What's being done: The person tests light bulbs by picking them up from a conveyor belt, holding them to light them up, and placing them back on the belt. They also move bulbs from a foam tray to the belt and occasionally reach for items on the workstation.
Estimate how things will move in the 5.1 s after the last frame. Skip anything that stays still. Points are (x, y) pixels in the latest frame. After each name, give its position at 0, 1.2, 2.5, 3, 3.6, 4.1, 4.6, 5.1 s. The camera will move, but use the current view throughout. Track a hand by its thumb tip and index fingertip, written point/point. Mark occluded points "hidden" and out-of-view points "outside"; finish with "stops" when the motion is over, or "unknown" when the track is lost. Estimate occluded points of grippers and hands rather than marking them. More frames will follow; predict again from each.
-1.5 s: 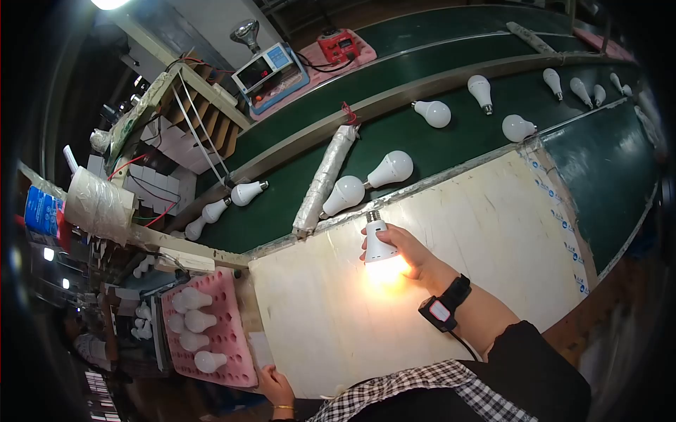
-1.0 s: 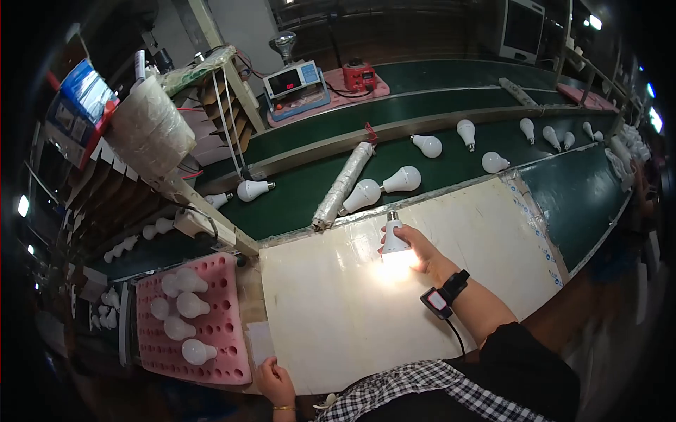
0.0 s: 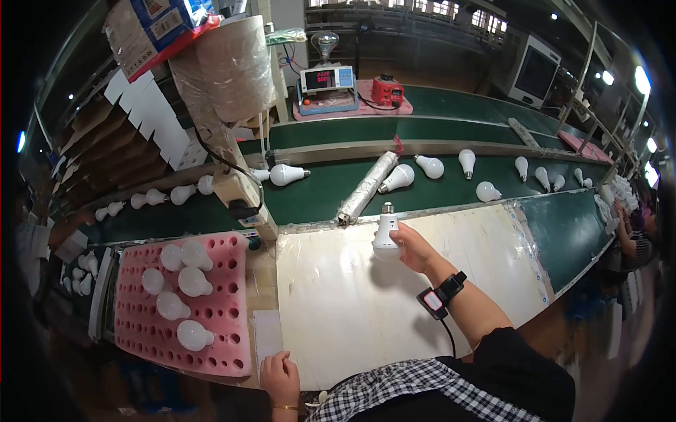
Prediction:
white light bulb: (387, 229) (379, 244) (200, 188) stops
white light bulb: (398, 177) (398, 177) (406, 252) (403, 255) (371, 194) (356, 240) (297, 175) (297, 175)
white light bulb: (487, 191) (487, 191) (487, 191) (487, 191) (487, 191) (487, 191) (404, 200) (418, 228)
right hand: (389, 232)/(380, 227) (386, 232)/(376, 235) (410, 240)/(394, 239) (404, 244)/(392, 243) (372, 192)/(378, 188) (345, 226)/(353, 206) (407, 200)/(402, 196) (420, 248)/(425, 223)

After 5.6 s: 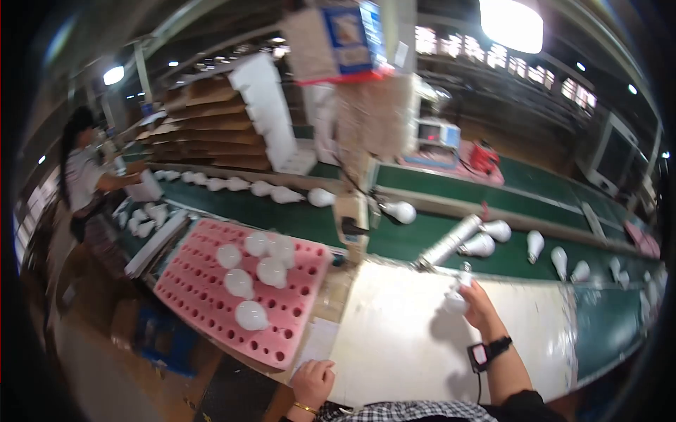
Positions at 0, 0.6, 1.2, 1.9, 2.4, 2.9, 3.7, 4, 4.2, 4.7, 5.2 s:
white light bulb: (459, 292) (467, 293) (461, 297) (418, 213) stops
white light bulb: (477, 246) (477, 246) (477, 246) (457, 257) (471, 284) (464, 295) (376, 334) (367, 332) (293, 317) (197, 298) (212, 294)
white light bulb: (536, 245) (536, 245) (536, 245) (536, 245) (536, 245) (536, 245) (536, 245) (536, 245) (536, 245) (466, 247) (438, 305)
left hand: (327, 369)/(331, 366) (326, 368)/(331, 364) (326, 369)/(330, 364) (326, 369)/(329, 364) (326, 370)/(330, 365) (326, 369)/(330, 365) (376, 370)/(368, 343) (357, 365)/(348, 336) (274, 344)/(257, 315) (189, 295)/(183, 289) (196, 286)/(195, 274)
right hand: (460, 286)/(455, 278) (456, 298)/(449, 294) (455, 301)/(448, 295) (457, 271)/(459, 254) (470, 278)/(462, 276) (463, 288)/(456, 283) (378, 320)/(372, 318) (366, 323)/(357, 312) (432, 272)/(430, 265) (480, 257)/(477, 249) (446, 305)/(433, 302)

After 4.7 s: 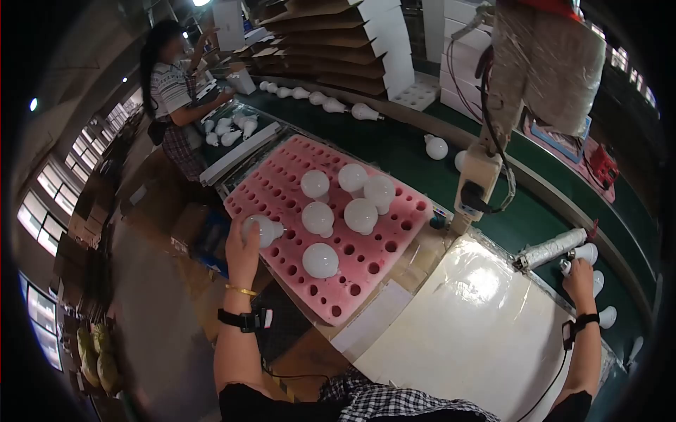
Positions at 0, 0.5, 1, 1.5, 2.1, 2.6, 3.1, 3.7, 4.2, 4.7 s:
white light bulb: (262, 231) (283, 225) stops
white light bulb: (568, 267) (534, 348) (562, 375) (545, 369) (549, 353) (582, 239) stops
white light bulb: (586, 253) (586, 253) (586, 253) (586, 253) (586, 253) (570, 295) (534, 355) (538, 362) (561, 303) (540, 201)
white light bulb: (607, 316) (607, 316) (607, 316) (607, 316) (607, 316) (607, 316) (607, 316) (607, 316) (607, 316) (581, 304)
left hand: (254, 224)/(249, 215) (268, 210)/(270, 196) (390, 341)/(395, 332) (386, 339)/(393, 333) (386, 339)/(395, 333) (391, 344)/(397, 335) stops
right hand: (571, 279)/(572, 270) (526, 327)/(515, 316) (526, 336)/(518, 326) (523, 337)/(515, 327) (529, 320)/(524, 313) (552, 286)/(555, 282) (538, 332)/(530, 325) (537, 337)/(534, 326) (556, 283)/(547, 278) (563, 305)/(572, 297)

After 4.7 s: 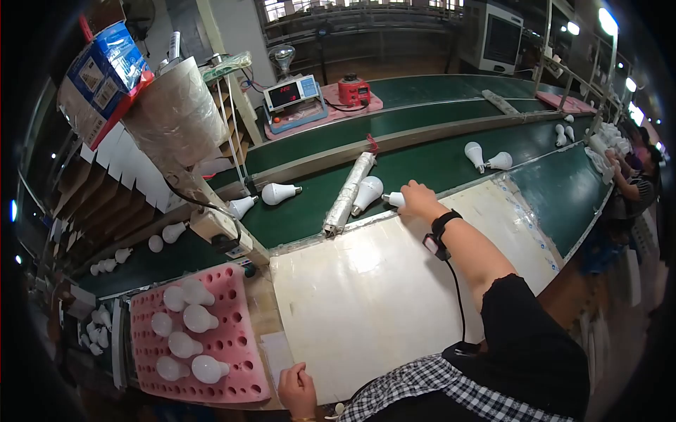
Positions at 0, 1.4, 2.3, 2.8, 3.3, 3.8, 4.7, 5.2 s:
white light bulb: (399, 199) (387, 259) (170, 239) stops
white light bulb: (368, 193) (368, 193) (393, 223) (390, 262) (396, 265) (390, 266) (250, 206) (250, 206)
white light bulb: (500, 161) (500, 161) (500, 161) (500, 161) (500, 161) (500, 161) (434, 206) (348, 308)
right hand: (397, 213)/(399, 200) (386, 240)/(376, 245) (391, 216)/(384, 216) (385, 250)/(376, 246) (385, 254)/(374, 248) (379, 252)/(370, 247) (442, 212)/(446, 198) (379, 268)/(370, 270)

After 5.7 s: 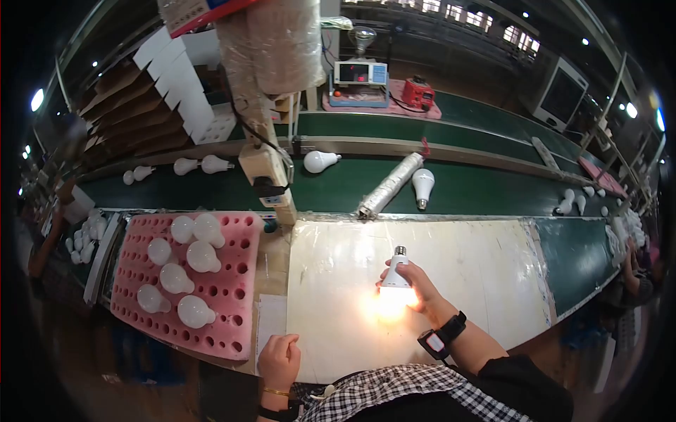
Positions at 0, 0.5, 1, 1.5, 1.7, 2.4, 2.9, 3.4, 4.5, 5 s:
white light bulb: (395, 285) (395, 237) (294, 174) stops
white light bulb: (424, 186) (424, 186) (411, 194) (416, 240) (392, 288) (378, 292) (383, 274) (282, 184) stops
right hand: (399, 266)/(389, 264) (387, 228)/(379, 230) (422, 195)/(421, 192) (422, 228)/(416, 230) (410, 258)/(394, 264) (390, 270)/(377, 266) (389, 257)/(377, 258) (409, 239)/(393, 243) (408, 250)/(397, 248) (408, 250)/(397, 248)

